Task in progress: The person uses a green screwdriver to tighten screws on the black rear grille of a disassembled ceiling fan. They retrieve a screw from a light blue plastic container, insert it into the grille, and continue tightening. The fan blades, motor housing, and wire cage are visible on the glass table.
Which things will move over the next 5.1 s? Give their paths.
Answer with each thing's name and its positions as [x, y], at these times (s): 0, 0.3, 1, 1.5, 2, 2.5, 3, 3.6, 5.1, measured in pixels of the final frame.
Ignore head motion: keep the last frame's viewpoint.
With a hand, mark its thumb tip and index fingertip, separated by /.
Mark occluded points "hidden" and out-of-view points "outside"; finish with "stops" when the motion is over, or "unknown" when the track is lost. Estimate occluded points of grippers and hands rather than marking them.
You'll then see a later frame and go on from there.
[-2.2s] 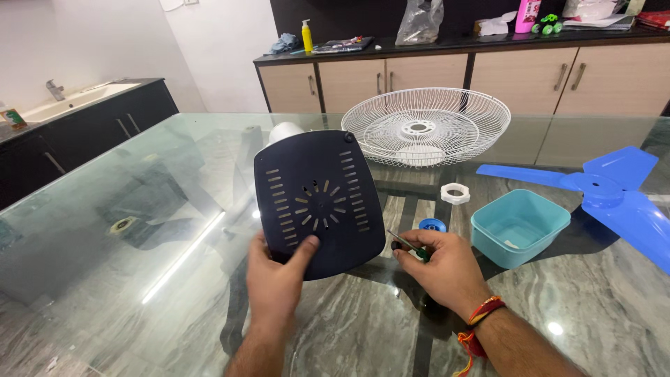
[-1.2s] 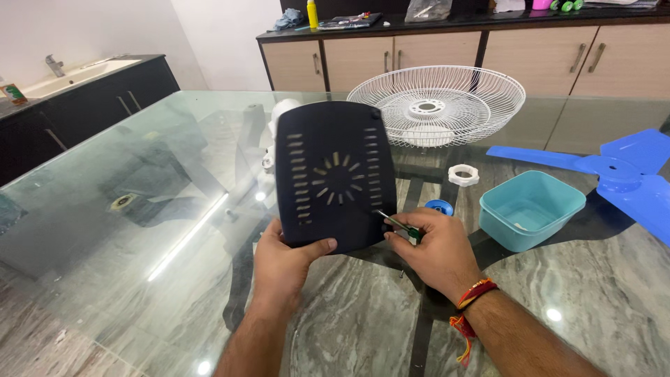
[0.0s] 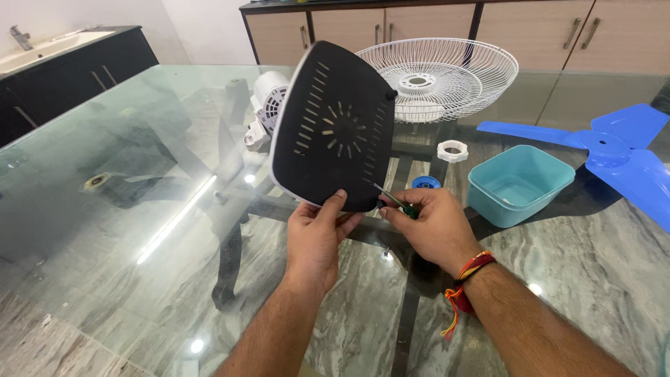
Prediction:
fan body with black vented base: [337, 128] [336, 129] [341, 129] [338, 130] [335, 123] [314, 125] [302, 124] [306, 124] [322, 126]
green screwdriver: [399, 203] [405, 201] [401, 204] [396, 207] [382, 209] [378, 190] [389, 178] [382, 193] [381, 209]
small black rubber foot: [379, 204] [380, 200] [380, 202] [376, 206] [365, 204] [354, 203] [345, 199] [348, 202] [355, 209]
left hand: [340, 192]/[341, 191] [341, 194]/[345, 191] [346, 195]/[348, 196] [343, 194]/[349, 190] [356, 204]/[353, 201] [346, 199]/[341, 195] [338, 197]/[339, 187] [340, 196]/[344, 193] [346, 201]/[346, 192]
right hand: [384, 213]/[382, 206] [385, 211]/[385, 203] [383, 212]/[385, 203] [377, 214]/[377, 198] [371, 213]/[369, 203] [389, 187]/[373, 191] [391, 185]/[385, 170] [381, 202]/[379, 192] [378, 213]/[389, 200]

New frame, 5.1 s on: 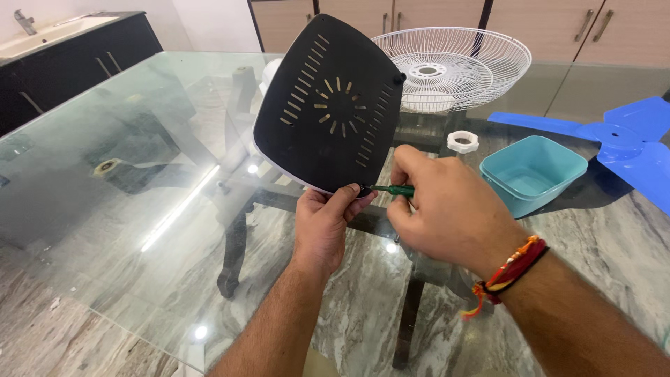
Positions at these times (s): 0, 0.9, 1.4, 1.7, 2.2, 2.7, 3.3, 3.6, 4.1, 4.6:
green screwdriver: [392, 190] [403, 176] [403, 175] [402, 175] [396, 178] [391, 179] [392, 182] [388, 179] [395, 184] [399, 180]
right hand: [389, 193]/[400, 180] [390, 177]/[398, 184] [384, 173]/[398, 186] [387, 172]/[398, 184] [390, 184]/[392, 180] [382, 186]/[385, 178] [382, 189]/[387, 187] [382, 167]/[405, 183] [380, 183]/[403, 191] [386, 184]/[395, 181]

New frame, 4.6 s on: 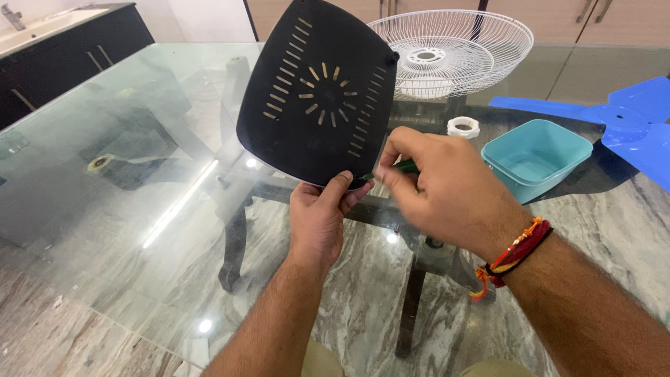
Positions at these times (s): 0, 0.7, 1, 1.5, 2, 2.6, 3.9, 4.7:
fan body with black vented base: [318, 94] [321, 94] [323, 95] [319, 96] [326, 98] [341, 100] [327, 94] [301, 96]
green screwdriver: [396, 170] [393, 175] [395, 172] [397, 171] [391, 181] [395, 180] [396, 181] [407, 188]
left hand: [345, 171]/[349, 165] [348, 173]/[348, 168] [350, 173]/[352, 168] [347, 172]/[349, 166] [345, 167]/[351, 164] [353, 171]/[357, 168] [344, 168]/[348, 165] [342, 169]/[336, 159]
right hand: [382, 174]/[391, 171] [387, 183]/[394, 171] [386, 166]/[404, 176] [380, 172]/[397, 169] [389, 191]/[392, 176] [383, 177]/[386, 182] [377, 177]/[402, 197] [414, 201]/[417, 179]

